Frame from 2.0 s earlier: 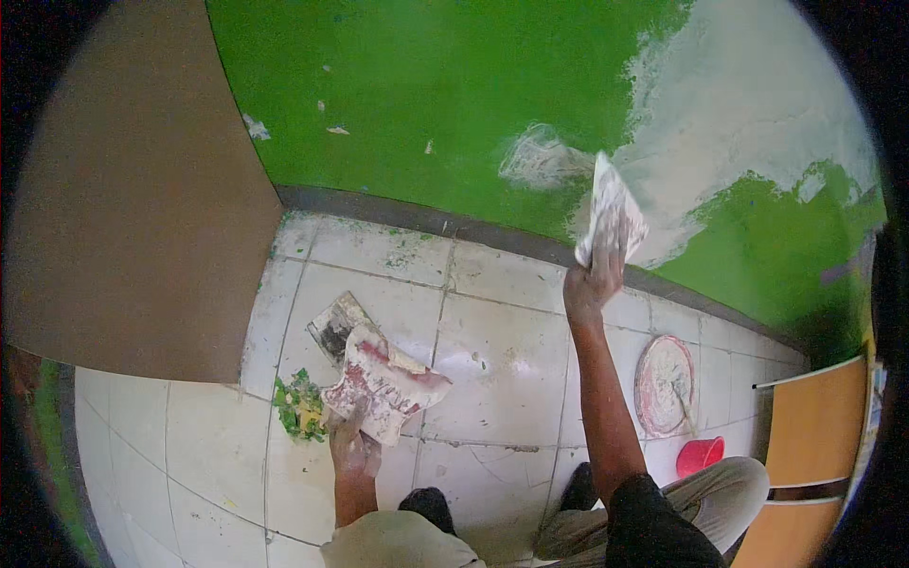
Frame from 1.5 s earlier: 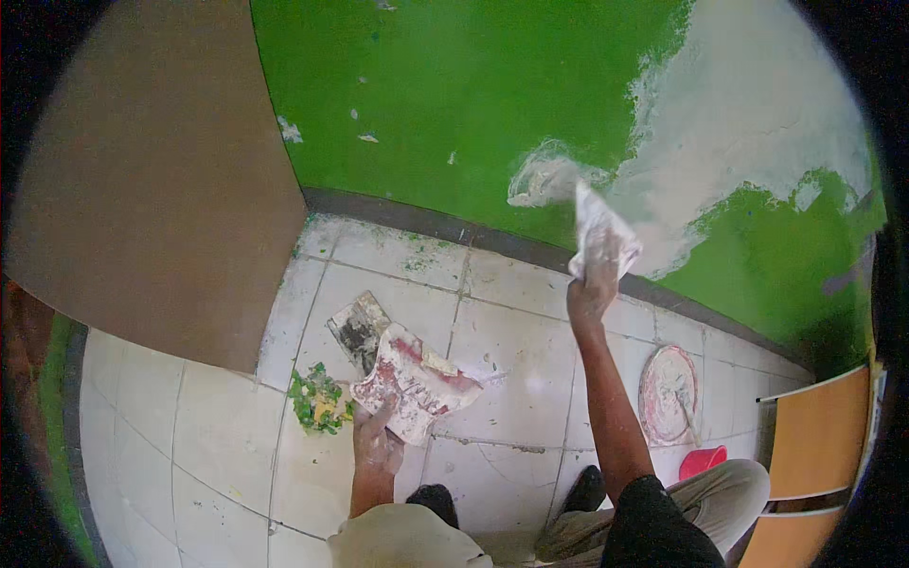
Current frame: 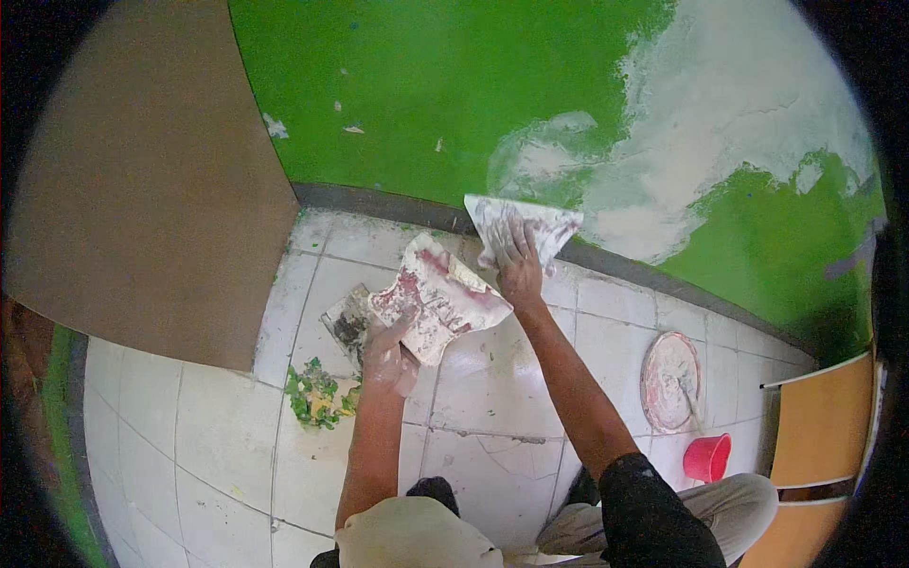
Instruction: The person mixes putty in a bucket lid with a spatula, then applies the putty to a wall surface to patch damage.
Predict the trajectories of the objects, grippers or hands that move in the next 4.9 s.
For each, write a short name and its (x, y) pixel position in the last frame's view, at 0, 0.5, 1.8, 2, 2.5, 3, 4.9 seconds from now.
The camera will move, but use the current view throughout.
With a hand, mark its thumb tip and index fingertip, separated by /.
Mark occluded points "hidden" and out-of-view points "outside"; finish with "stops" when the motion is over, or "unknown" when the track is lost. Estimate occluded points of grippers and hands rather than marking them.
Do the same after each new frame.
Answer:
wide triangular putty-coated scraper: (520, 230) (497, 193) (499, 230) (514, 241) (474, 189) (445, 230) (557, 244)
smaller red putty-smeared scraper: (439, 298) (395, 307) (354, 342) (339, 347) (323, 343) (319, 340) (382, 388)
left hand: (413, 311)/(416, 285) (371, 319)/(376, 296) (334, 355)/(339, 319) (322, 361)/(332, 322) (299, 362)/(305, 342) (301, 351)/(304, 333) (372, 401)/(373, 360)
right hand: (508, 255)/(498, 229) (479, 223)/(473, 196) (480, 267)/(477, 239) (506, 272)/(493, 249) (439, 213)/(448, 208) (447, 242)/(456, 229) (614, 225)/(614, 211)

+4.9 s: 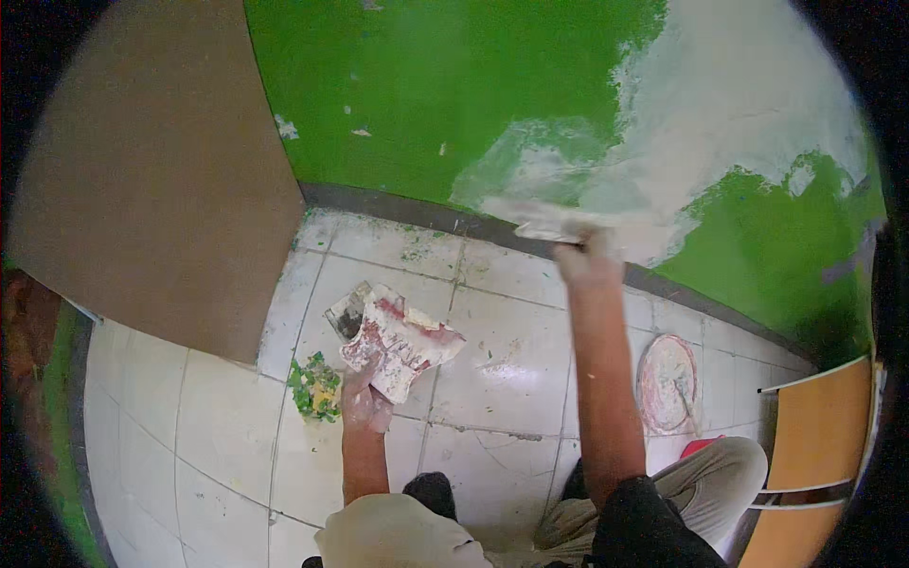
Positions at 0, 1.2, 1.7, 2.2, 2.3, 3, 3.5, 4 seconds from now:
wide triangular putty-coated scraper: (554, 223) (480, 204) (467, 334) (482, 310) (508, 284) (541, 147) (576, 174) (536, 219)
smaller red putty-smeared scraper: (399, 344) (406, 354) (403, 320) (423, 342) (419, 342) (400, 330) stops
left hand: (390, 353)/(392, 322) (385, 370)/(379, 339) (394, 343)/(384, 328) (404, 365)/(409, 326) (396, 366)/(394, 336) (388, 344)/(385, 335) (395, 344)/(392, 332) (393, 342)/(391, 331)
right hand: (604, 205)/(604, 193) (479, 244)/(477, 208) (490, 326)/(493, 313) (507, 300)/(509, 287) (535, 279)/(536, 264) (493, 160)/(528, 146) (542, 195)/(563, 174) (520, 244)/(525, 217)

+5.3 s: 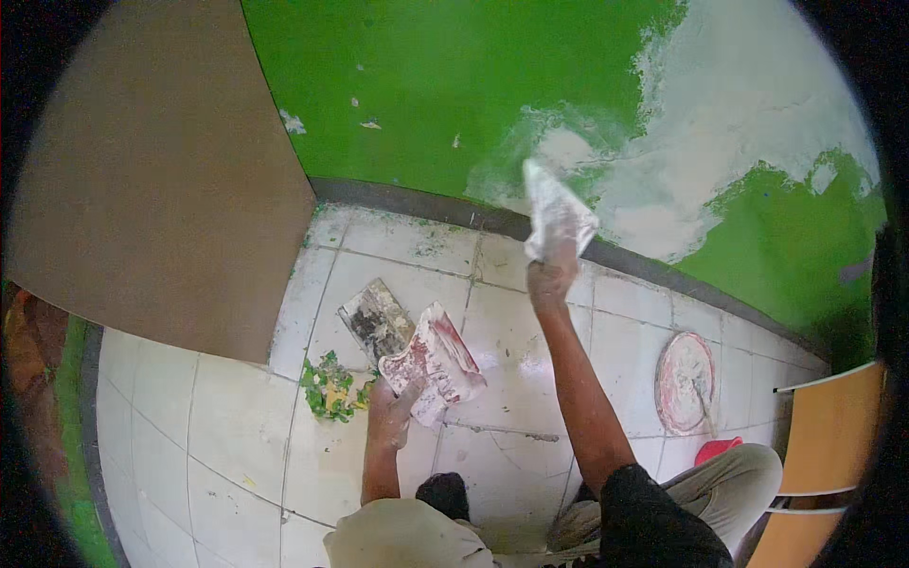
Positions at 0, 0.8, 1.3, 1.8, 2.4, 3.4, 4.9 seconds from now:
wide triangular putty-coated scraper: (557, 213) (589, 262) (496, 246) (476, 153) (520, 212) (542, 235) (693, 182)
smaller red putty-smeared scraper: (433, 364) (407, 361) (400, 374) (371, 387) (406, 393) (413, 320) (476, 348)
left hand: (423, 378)/(418, 359) (396, 376)/(394, 362) (387, 389)/(386, 374) (369, 396)/(369, 381) (395, 408)/(396, 388) (387, 327)/(393, 295) (447, 361)/(450, 327)
right hand: (541, 243)/(544, 212) (578, 266)/(585, 249) (511, 247)/(501, 236) (525, 149)/(516, 145) (533, 213)/(535, 204) (533, 240)/(557, 226) (651, 160)/(649, 168)

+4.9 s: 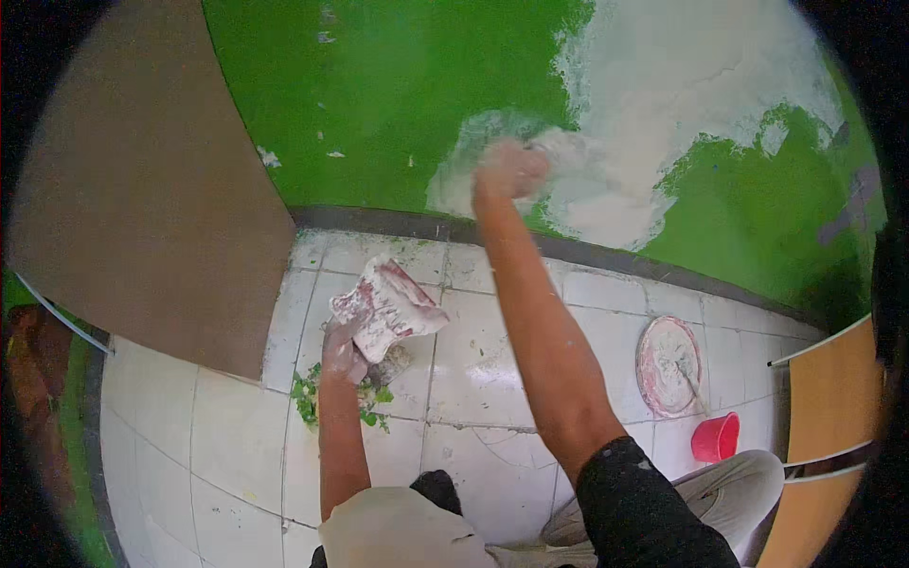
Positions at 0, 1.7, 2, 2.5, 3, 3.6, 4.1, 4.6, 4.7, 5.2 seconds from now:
wide triangular putty-coated scraper: (554, 151) (421, 243) (412, 216) (454, 52) (573, 225) (550, 125) (567, 211) (456, 102) (466, 113) (498, 163)
smaller red putty-smeared scraper: (388, 307) (352, 346) (345, 346) (349, 361) (395, 332) (426, 335) (399, 339) (410, 346) (414, 347) (393, 351)
left hand: (364, 315)/(370, 295) (329, 356)/(335, 335) (325, 357)/(330, 336) (335, 366)/(339, 339) (371, 342)/(382, 316) (408, 339)/(410, 317) (377, 352)/(381, 325) (397, 350)/(400, 329) (390, 356)/(393, 333) (372, 362)/(379, 340)
right hand: (511, 143)/(512, 150) (412, 254)/(427, 248) (406, 219)/(429, 212) (489, 52)/(482, 44) (573, 237)/(580, 226) (502, 151)/(521, 126) (555, 212)/(558, 211) (424, 134)/(427, 134) (450, 153)/(450, 142) (507, 207)/(494, 185)

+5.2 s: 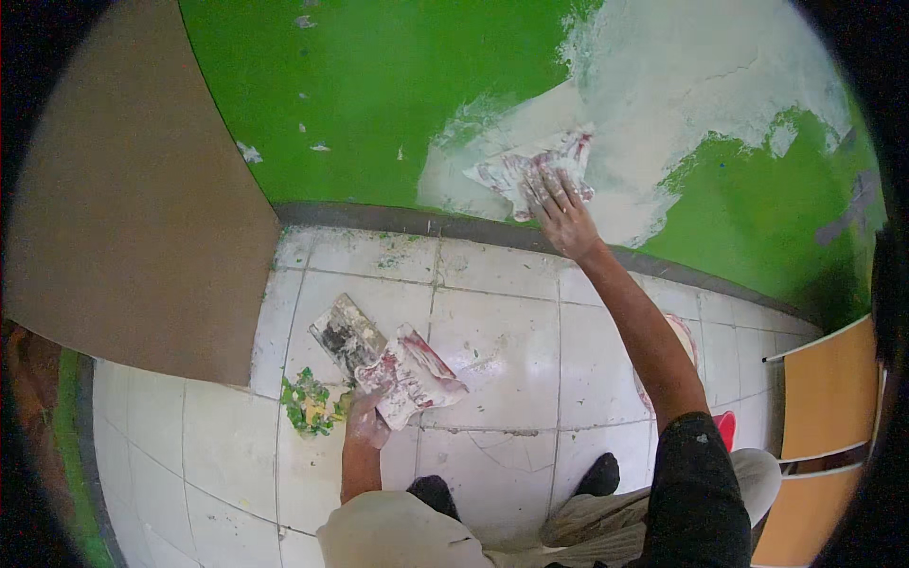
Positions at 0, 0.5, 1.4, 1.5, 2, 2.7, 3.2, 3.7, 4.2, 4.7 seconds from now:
wide triangular putty-coated scraper: (537, 168) (663, 201) (561, 148) (540, 147) (567, 244) (477, 218) (514, 76) (541, 195) (621, 219) (586, 188)
smaller red putty-smeared scraper: (411, 376) (419, 396) (421, 374) (430, 376) (424, 393) (378, 399) (389, 400) (446, 381) (487, 363) (482, 368)
left hand: (387, 390)/(394, 362) (395, 410)/(403, 381) (400, 385)/(405, 358) (409, 386)/(415, 359) (401, 403)/(408, 373) (339, 412)/(348, 386) (361, 411)/(370, 383) (408, 399)/(415, 366) (468, 373)/(471, 347) (461, 379)/(464, 352)
right hand: (544, 218)/(531, 193) (639, 243)/(645, 219) (553, 207)/(539, 174) (537, 203)/(522, 170) (546, 279)/(546, 260) (464, 223)/(464, 210) (531, 111)/(516, 100) (569, 185)/(552, 182) (640, 218)/(626, 208) (623, 190)/(613, 184)

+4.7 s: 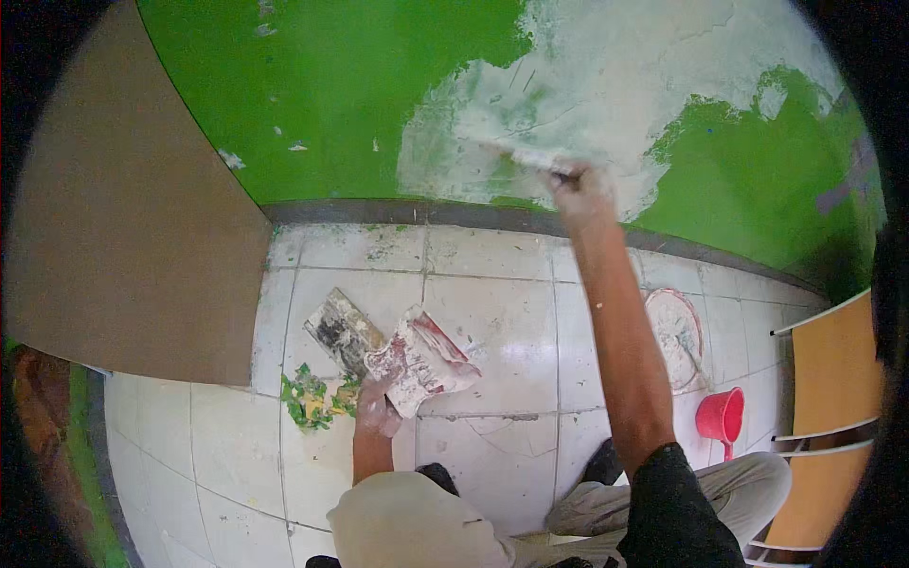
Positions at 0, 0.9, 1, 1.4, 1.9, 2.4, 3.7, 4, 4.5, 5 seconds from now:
wide triangular putty-coated scraper: (528, 156) (513, 78) (552, 18) (772, 189) (819, 301) hidden hidden hidden hidden (831, 231)
smaller red putty-smeared scraper: (420, 362) (419, 361) (444, 356) (488, 344) (812, 296) hidden hidden hidden hidden (817, 205)
left hand: (395, 374)/(404, 345) (399, 370)/(405, 341) (417, 365)/(422, 336) (457, 354)/(464, 320) (832, 299)/(796, 257) unknown
right hand: (571, 153)/(559, 148) (563, 68)/(548, 71) (614, 11)/(589, 7) (797, 218)/(787, 197) (829, 318)/(822, 303) unknown

